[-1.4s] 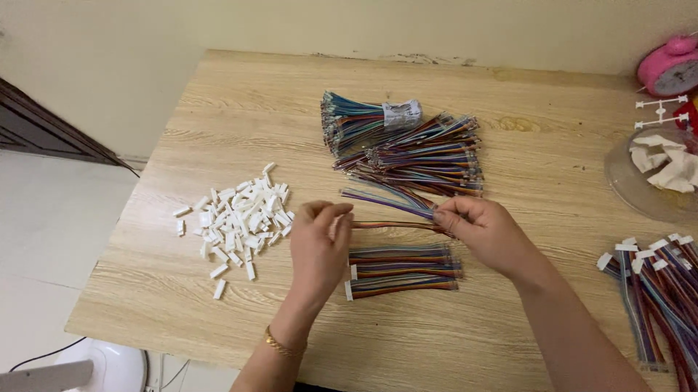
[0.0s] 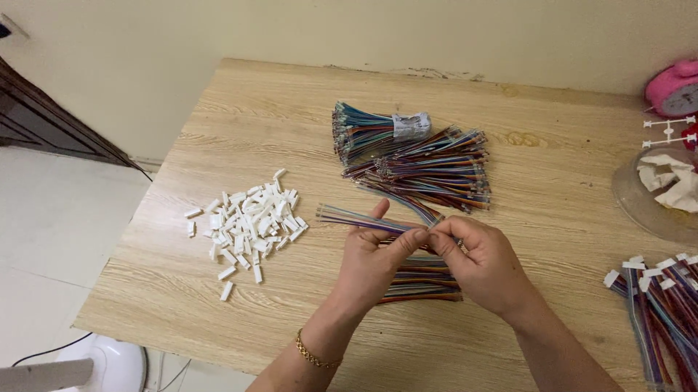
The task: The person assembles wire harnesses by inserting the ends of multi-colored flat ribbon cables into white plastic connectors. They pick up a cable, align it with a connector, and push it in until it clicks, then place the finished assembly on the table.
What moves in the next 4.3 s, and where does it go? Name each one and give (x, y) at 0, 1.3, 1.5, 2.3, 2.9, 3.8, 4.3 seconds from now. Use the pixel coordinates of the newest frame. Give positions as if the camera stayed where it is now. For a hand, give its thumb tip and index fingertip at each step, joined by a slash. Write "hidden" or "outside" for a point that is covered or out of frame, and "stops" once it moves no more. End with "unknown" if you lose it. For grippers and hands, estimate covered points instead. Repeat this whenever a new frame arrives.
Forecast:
multi-colored ribbon cable: (380, 222) (439, 233) (440, 235) (441, 239) (442, 240) (449, 241) (438, 248)
white plastic connector: hidden hidden hidden hidden hidden (391, 261) (389, 243)
left hand: (423, 234)/(427, 239) (405, 225)/(408, 225) (402, 227)/(410, 229) (407, 227)/(409, 228) (405, 228)/(410, 231) (392, 246)/(395, 254) (384, 230)/(393, 243)
right hand: (432, 238)/(431, 241) (415, 231)/(411, 230) (417, 234)/(416, 238) (416, 236)/(410, 236) (419, 239)/(417, 246) (422, 233)/(420, 240) (407, 245)/(413, 249)

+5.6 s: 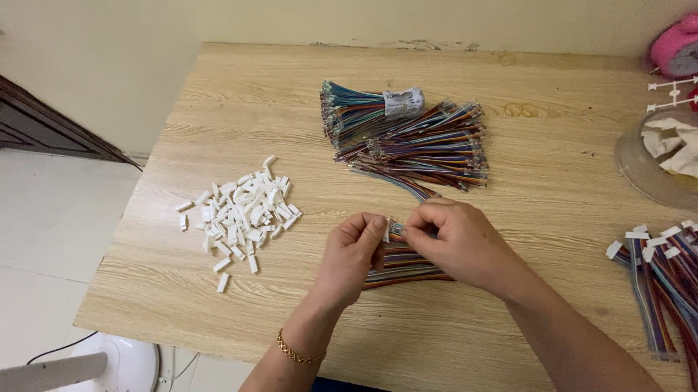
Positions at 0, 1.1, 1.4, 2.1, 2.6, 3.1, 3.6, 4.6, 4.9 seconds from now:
multi-colored ribbon cable: (436, 235) (434, 234) (434, 234) (436, 237) (435, 238) (455, 247) (440, 236) (449, 244) (449, 246)

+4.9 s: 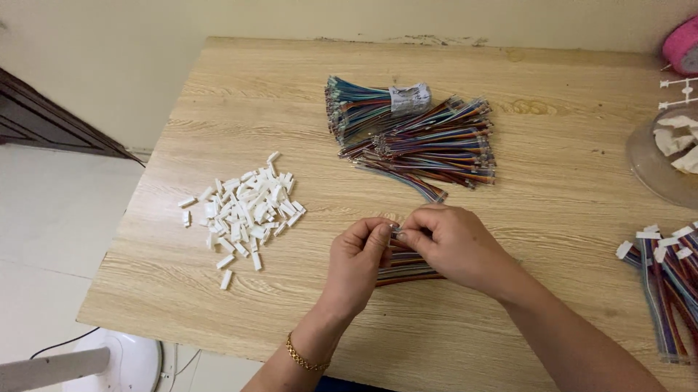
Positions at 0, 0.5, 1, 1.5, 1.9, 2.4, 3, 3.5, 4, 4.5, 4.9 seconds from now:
multi-colored ribbon cable: (453, 246) (450, 244) (447, 243) (404, 234) (401, 235) (416, 245) (407, 253) stops
white plastic connector: (392, 230) (385, 234) (382, 234) (361, 233) hidden hidden hidden (344, 256) stops
left hand: (387, 226)/(396, 228) (382, 227)/(391, 230) (378, 230)/(387, 232) (357, 229)/(365, 230) (353, 238)/(348, 229) (405, 277)/(404, 245) (394, 207)/(398, 187) (392, 187)/(391, 181) (395, 173)/(389, 167) (389, 199)/(386, 182) (399, 227)/(397, 208)
right hand: (400, 237)/(409, 239) (393, 235)/(400, 238) (389, 238)/(397, 239) (412, 208)/(415, 204) (470, 179)/(497, 162) (419, 215)/(440, 189) (435, 199)/(440, 195) (468, 177)/(474, 170) (464, 155)/(486, 140) (464, 157)/(486, 143) (460, 152)/(476, 135)

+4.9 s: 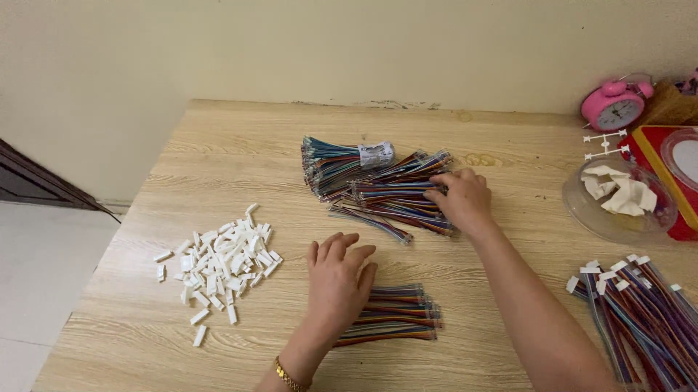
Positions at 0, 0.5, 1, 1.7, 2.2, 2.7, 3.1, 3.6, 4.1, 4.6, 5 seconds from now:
multi-colored ribbon cable: hidden (394, 186) (402, 131) (327, 232) (349, 236) (344, 242) (347, 245) (379, 247) (391, 256) (394, 252) (402, 256)
left hand: (372, 265)/(370, 247) (374, 277)/(375, 261) (374, 277)/(373, 259) (361, 248)/(367, 253) (373, 264)/(378, 251) (369, 248)/(379, 255) (363, 247)/(370, 256) (319, 237)/(329, 236) (357, 246)/(362, 253) (362, 250)/(369, 259) (364, 253)/(371, 250)
right hand: (425, 195)/(438, 180) (424, 192)/(428, 180) (442, 140)/(445, 143) (385, 244)/(378, 248) (395, 244)/(391, 226) (395, 248)/(394, 230) (400, 250)/(400, 231) (423, 255)/(424, 235) (373, 255)/(372, 245) (376, 259)/(367, 253) (379, 261)/(375, 261)

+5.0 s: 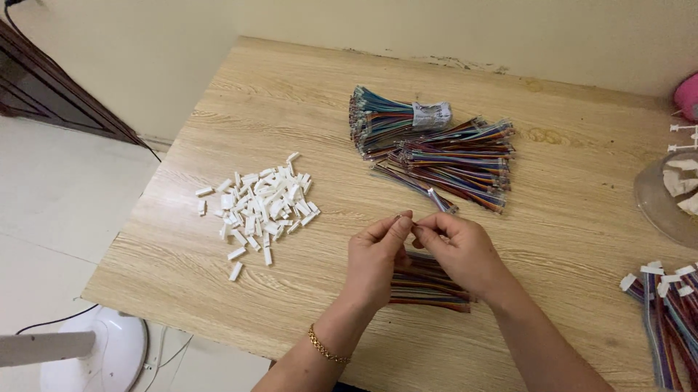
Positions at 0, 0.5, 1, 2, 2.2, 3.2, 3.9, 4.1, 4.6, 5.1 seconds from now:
multi-colored ribbon cable: (445, 229) (451, 230) (449, 233) (462, 240) (461, 242) (445, 236) (452, 238) (453, 238) (450, 246) (462, 252)
white plastic connector: hidden hidden hidden hidden hidden hidden hidden (354, 224) (392, 241) (392, 234)
left hand: (406, 221)/(413, 219) (409, 224)/(412, 223) (408, 224)/(412, 228) (398, 220)/(410, 228) (392, 218)/(408, 233) (400, 224)/(404, 226) (318, 223)/(308, 221) (354, 229)/(345, 229) (391, 241)/(398, 240) (388, 230)/(395, 219)
right hand: (419, 230)/(413, 230) (421, 231)/(417, 231) (422, 231)/(417, 237) (421, 237)/(427, 241) (421, 238)/(429, 244) (413, 228)/(408, 233) (423, 237)/(420, 244) (421, 234)/(418, 242) (415, 242)/(408, 247) (418, 249)/(418, 257)

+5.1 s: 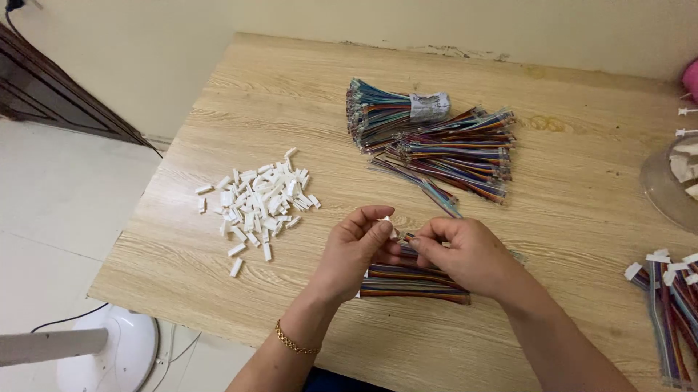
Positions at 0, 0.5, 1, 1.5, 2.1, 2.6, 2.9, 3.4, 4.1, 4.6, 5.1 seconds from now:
multi-colored ribbon cable: (460, 243) (460, 243) (465, 243) (468, 242) (467, 246) (471, 246) (469, 247) (468, 246) (471, 245) stops
left hand: (385, 223)/(393, 211) (386, 226)/(397, 215) (388, 228)/(398, 217) (393, 230)/(401, 219) (392, 227)/(401, 218) (394, 227)/(402, 217) (394, 229)/(403, 219) (393, 231)/(399, 234) (394, 235)/(404, 237) stops

